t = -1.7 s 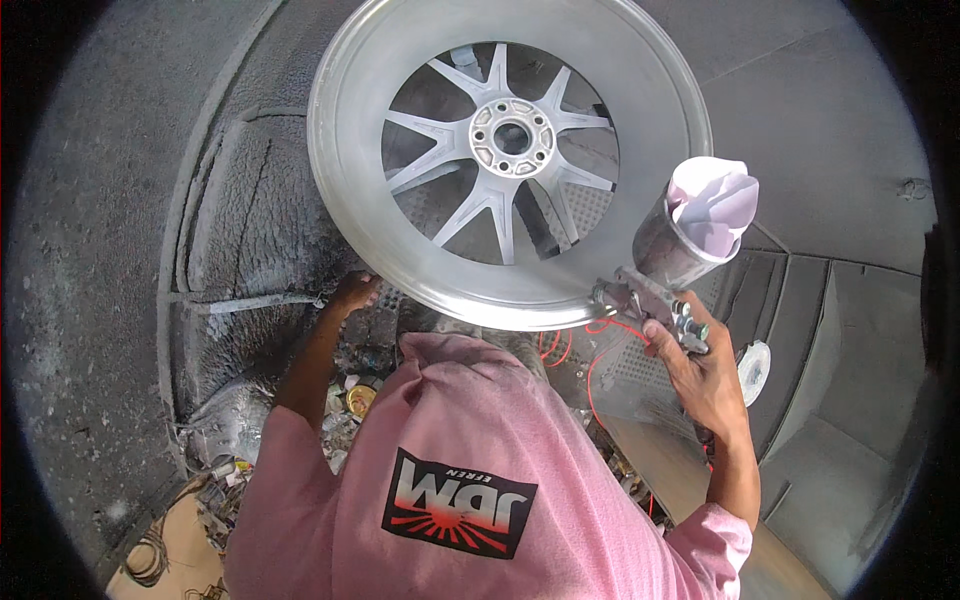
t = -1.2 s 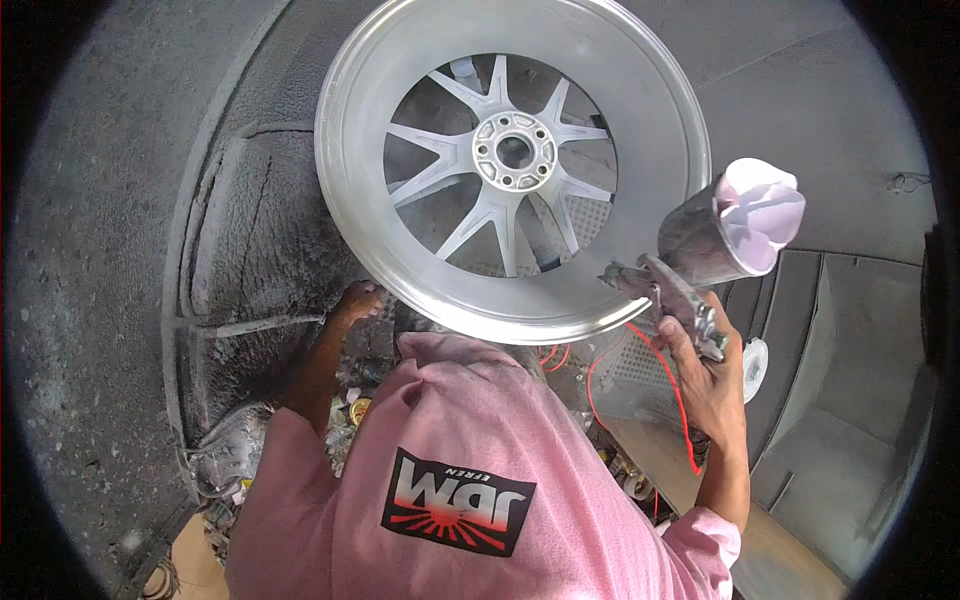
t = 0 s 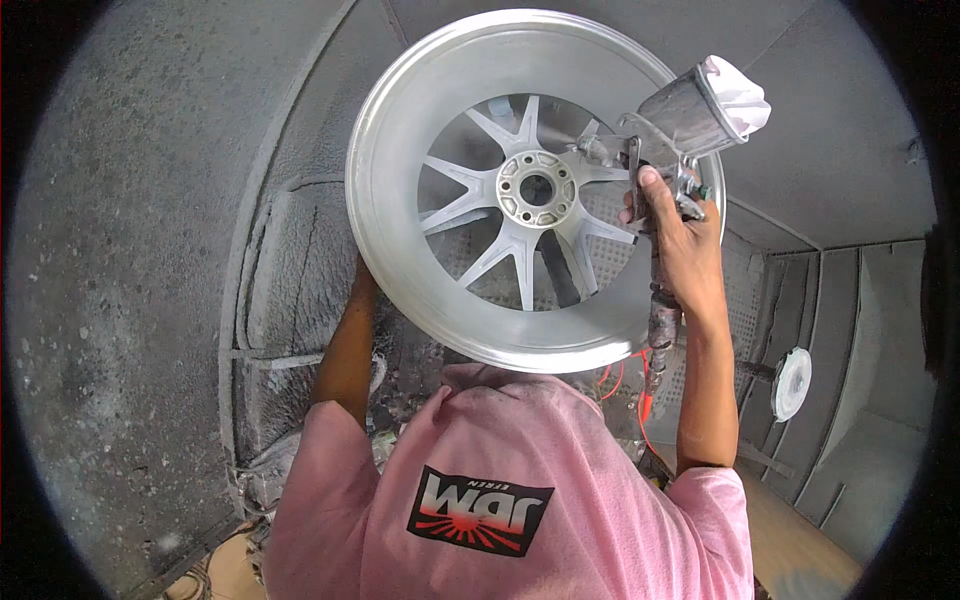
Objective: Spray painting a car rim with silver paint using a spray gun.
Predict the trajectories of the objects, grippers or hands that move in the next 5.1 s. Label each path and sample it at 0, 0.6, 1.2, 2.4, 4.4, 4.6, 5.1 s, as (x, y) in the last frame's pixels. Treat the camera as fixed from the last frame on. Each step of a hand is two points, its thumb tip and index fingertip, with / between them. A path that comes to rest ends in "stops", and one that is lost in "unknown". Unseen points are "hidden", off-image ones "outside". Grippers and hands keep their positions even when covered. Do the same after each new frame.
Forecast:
silver car rim: (535, 189) (535, 186) (539, 167) (509, 177) (520, 178) stops
spray gun with paint cup: (660, 153) (629, 199) (594, 162) (546, 174) (727, 420) stops
rotating wheel stand: (558, 270) (506, 272) (425, 276) hidden (621, 302) stops
red air hose: (618, 381) (676, 361) (667, 344) (608, 359) (687, 447) (685, 443) (676, 441)
left hand: (389, 246)/(377, 229) (426, 303)/(415, 287) (549, 344)/(541, 341) (614, 320)/(617, 308) (728, 432)/(729, 410) (721, 441)/(732, 432) (720, 443)/(733, 441)
right hand: (643, 173)/(634, 193) (621, 234)/(611, 227) (594, 195)/(592, 175) (537, 208)/(544, 205) (705, 431)/(711, 423) (700, 435)/(704, 429) (699, 437)/(703, 429)

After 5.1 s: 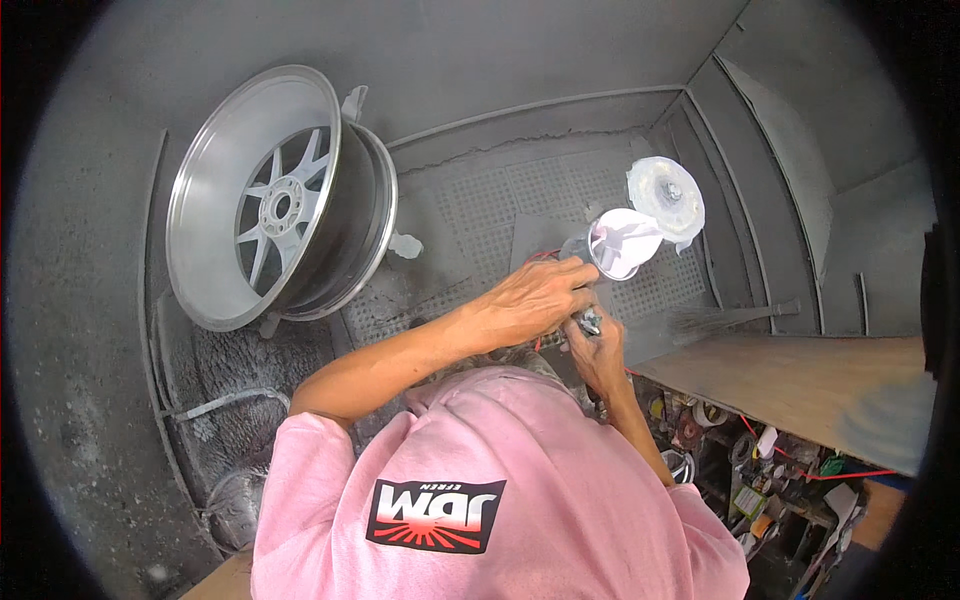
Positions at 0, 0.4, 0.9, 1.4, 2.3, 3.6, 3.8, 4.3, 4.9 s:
spray gun with paint cup: (591, 277) (594, 260) (621, 225) (550, 255) (560, 267) (504, 234) (523, 204) (466, 263) (513, 206)
rotating wheel stand: (402, 244) (402, 244) (402, 244) (402, 244) (402, 244) (389, 285) (372, 302) (319, 327) (405, 234)
red air hose: (540, 339) (534, 261) (530, 297) (489, 336) (499, 336) (479, 310) (487, 300) (455, 314) (473, 304)
left hand: (571, 309)/(587, 297) (583, 319)/(608, 302) (508, 341)/(512, 323) (544, 252)/(518, 243) (566, 274)/(534, 264) (402, 284)/(415, 295) (381, 307)/(393, 318) (325, 334)/(336, 338) (399, 263)/(421, 264)
right hand: (564, 319)/(569, 309) (576, 301)/(583, 285) (611, 251)/(620, 238) (544, 284)/(548, 270) (554, 299)/(559, 293) (497, 261)/(500, 253) (508, 230)/(513, 225) (467, 288)/(470, 278) (502, 236)/(505, 228)

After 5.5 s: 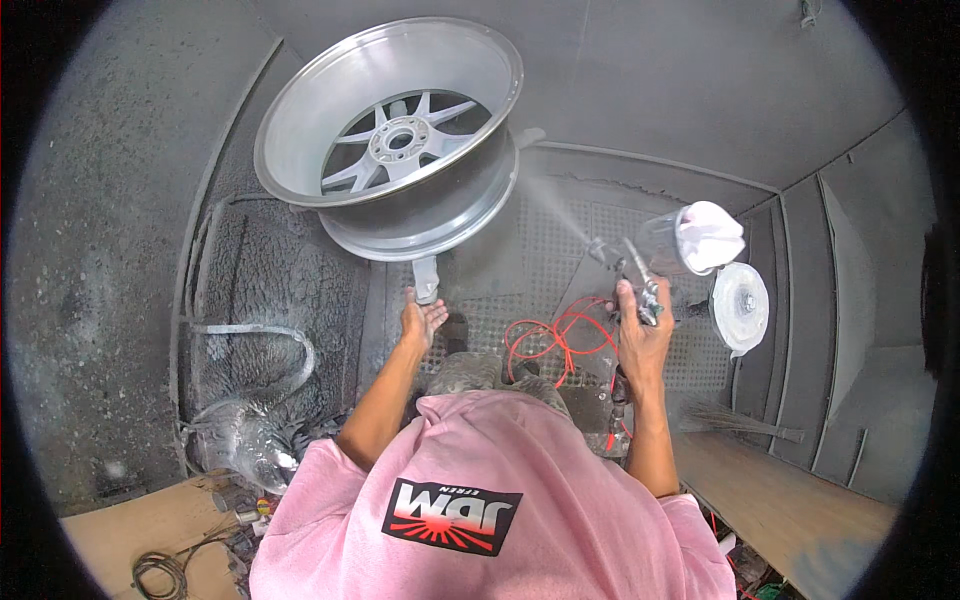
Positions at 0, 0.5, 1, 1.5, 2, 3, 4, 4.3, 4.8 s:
silver car rim: (401, 141) (402, 141) (409, 142) (411, 146) (410, 149) (400, 155) (401, 171) (398, 168) (393, 163)
spray gun with paint cup: (642, 264) (608, 288) (592, 311) (664, 298) (624, 316) (599, 331) (614, 323) (611, 324) (603, 323)
rotating wheel stand: (426, 276) (374, 281) (334, 264) (480, 263) (431, 283) (345, 279) (480, 286) (453, 291) (424, 297)
red air hose: (559, 333) (558, 338) (551, 347) (567, 350) (559, 356) (551, 358) (562, 353) (554, 353) (551, 347)
left hand: (405, 285)/(425, 293) (347, 292)/(370, 297) (418, 296)/(436, 303) (479, 274)/(482, 277) (426, 298)/(431, 298) (390, 340)/(397, 336) (535, 316)/(532, 289) (459, 286)/(474, 278) (438, 401)/(439, 398)
right hand: (619, 287)/(624, 279) (592, 310)/(599, 305) (584, 335)/(587, 327) (641, 313)/(646, 307) (605, 346)/(613, 332) (585, 356)/(594, 343) (592, 344)/(604, 331) (595, 345)/(601, 331) (588, 346)/(589, 337)

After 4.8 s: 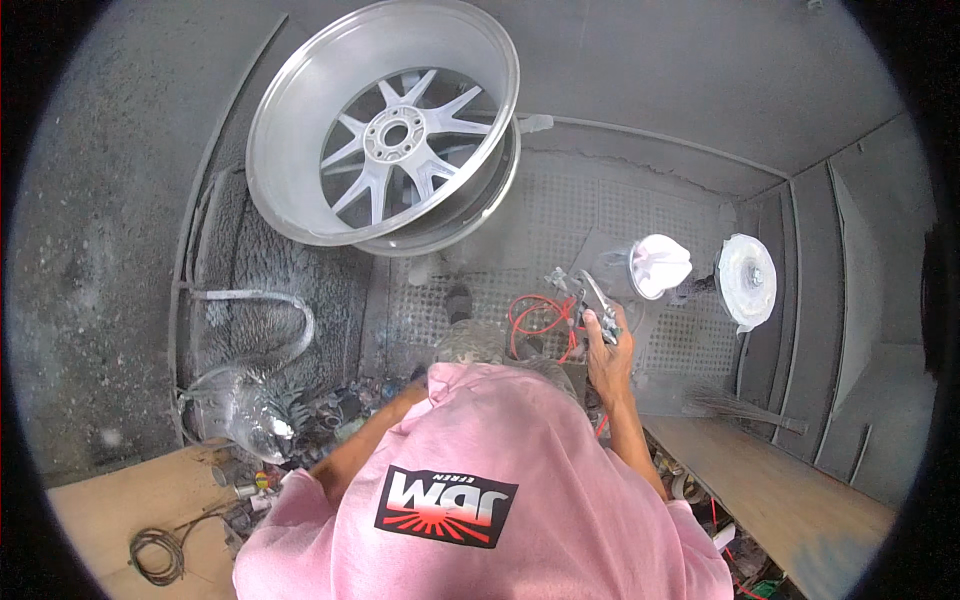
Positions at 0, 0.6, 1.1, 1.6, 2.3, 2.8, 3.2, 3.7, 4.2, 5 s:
spray gun with paint cup: (603, 291) (644, 248) (581, 275) (569, 294) (602, 290) (596, 309) (599, 308) (660, 151) (363, 98) (329, 47)
rotating wheel stand: (425, 268) (377, 272) (352, 263) (503, 205) (458, 239) (458, 239) (458, 239) (458, 239) (440, 209) (454, 178)
red air hose: (549, 315) (562, 312) (541, 322) (537, 330) (566, 341) (560, 328) (561, 335) (495, 280) (366, 209) (330, 144)
left hand: (436, 373)/(438, 371) (458, 379)/(458, 352) (460, 384)/(453, 363) (460, 385)/(452, 372) (575, 281)/(551, 268) (577, 291)/(555, 296) (589, 294)/(560, 302) (429, 330)/(418, 340) (331, 229)/(319, 212) (336, 220)/(328, 208)
right hand: (587, 315)/(588, 306) (623, 270)/(626, 264) (571, 302)/(577, 288) (564, 315)/(568, 304) (589, 322)/(600, 300) (581, 336)/(593, 315) (588, 333)/(598, 321) (650, 180)/(652, 176) (362, 108)/(372, 110) (327, 50)/(345, 57)

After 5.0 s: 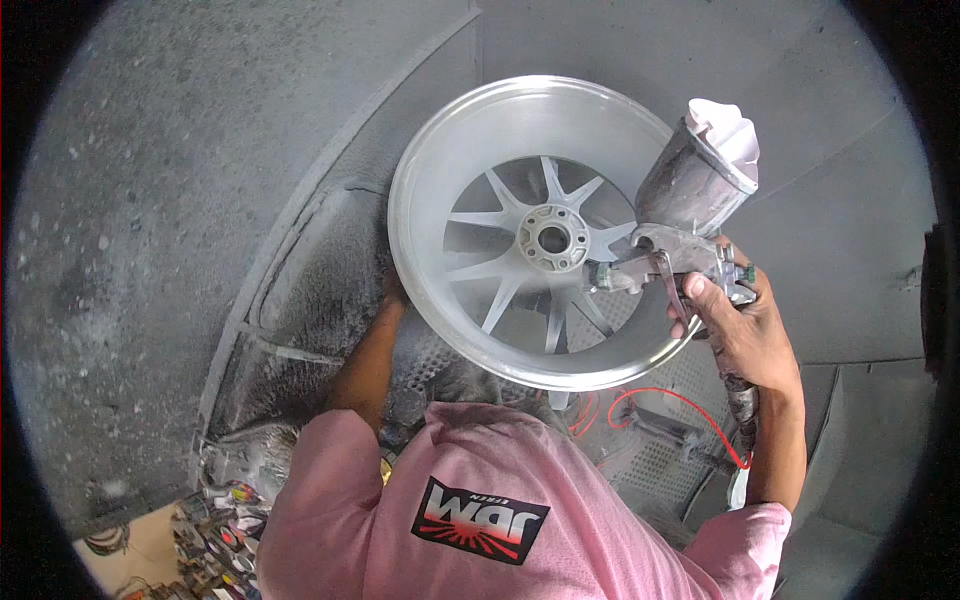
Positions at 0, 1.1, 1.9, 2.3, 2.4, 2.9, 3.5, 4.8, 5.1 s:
silver car rim: (554, 238) (549, 254) hidden hidden hidden (544, 249) (569, 256) (579, 255) (581, 258)
spray gun with paint cup: (678, 243) (683, 281) (712, 211) (699, 274) (693, 281) (735, 271) (674, 312) (690, 289) (759, 226)
rotating wheel stand: (585, 312) hidden hidden hidden hidden hidden (617, 323) (470, 360) (472, 361)
red air hose: (638, 393) (669, 429) (667, 421) (683, 421) (686, 424) (682, 448) (664, 439) (650, 453) (646, 440)
left hand: (428, 270)/(420, 247) (471, 382)/(461, 365) unknown
right hand: (692, 270)/(680, 267) (686, 304)/(676, 296) (705, 235)/(696, 232) (705, 298)/(691, 289) (704, 308)/(691, 296) (741, 295)/(726, 284) (678, 334)/(667, 321) (698, 308)/(687, 300) (750, 252)/(741, 258)

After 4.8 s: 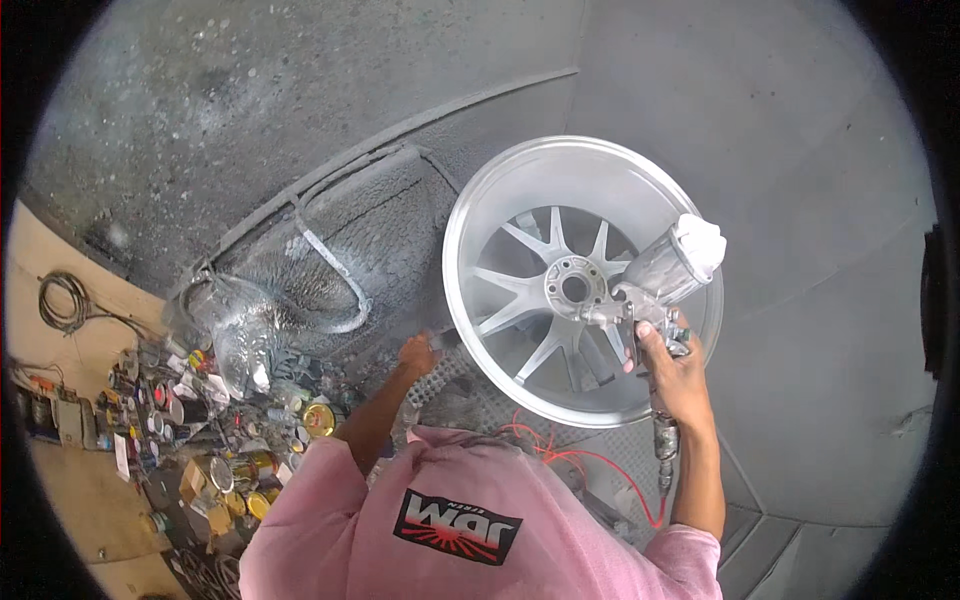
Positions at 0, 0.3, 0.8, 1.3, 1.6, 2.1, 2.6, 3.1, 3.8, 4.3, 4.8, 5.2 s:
silver car rim: (576, 288) (578, 289) (576, 286) (582, 286) (586, 283) (587, 276) (586, 272) (586, 272) (586, 271) (581, 263) (574, 260) (570, 262)
spray gun with paint cup: (645, 303) (722, 260) (678, 308) (698, 309) (660, 300) (655, 293) (692, 250) (695, 246) (698, 249) (662, 260) (644, 241) (641, 211)
rotating wheel stand: (447, 337) (450, 339) (447, 341) (486, 385) (524, 408) (446, 290) (457, 331) (458, 331) (469, 352) (520, 393) (442, 296) (462, 351)
red air hose: (561, 453) (563, 442) (557, 465) (557, 460) (575, 462) (562, 457) (557, 445) (573, 454) (574, 451) (557, 444) (540, 426) (543, 423)
left hand: (442, 353)/(429, 334) (443, 350)/(429, 330) (447, 355)/(430, 336) (468, 389)/(459, 375) (444, 305)/(427, 276) (436, 314)/(431, 288) (441, 345)/(437, 325) (441, 346)/(434, 322) (456, 370)/(446, 340) (492, 402)/(487, 383) (438, 318)/(422, 287) (454, 367)/(441, 342)
right hand: (647, 319)/(641, 317) (709, 281)/(701, 290) (678, 326)/(670, 321) (689, 326)/(685, 320) (654, 316)/(650, 312) (655, 305)/(647, 303) (688, 262)/(682, 265) (694, 258)/(685, 265) (700, 264)/(690, 270) (664, 271)/(659, 270) (642, 253)/(639, 255) (636, 230)/(633, 233)

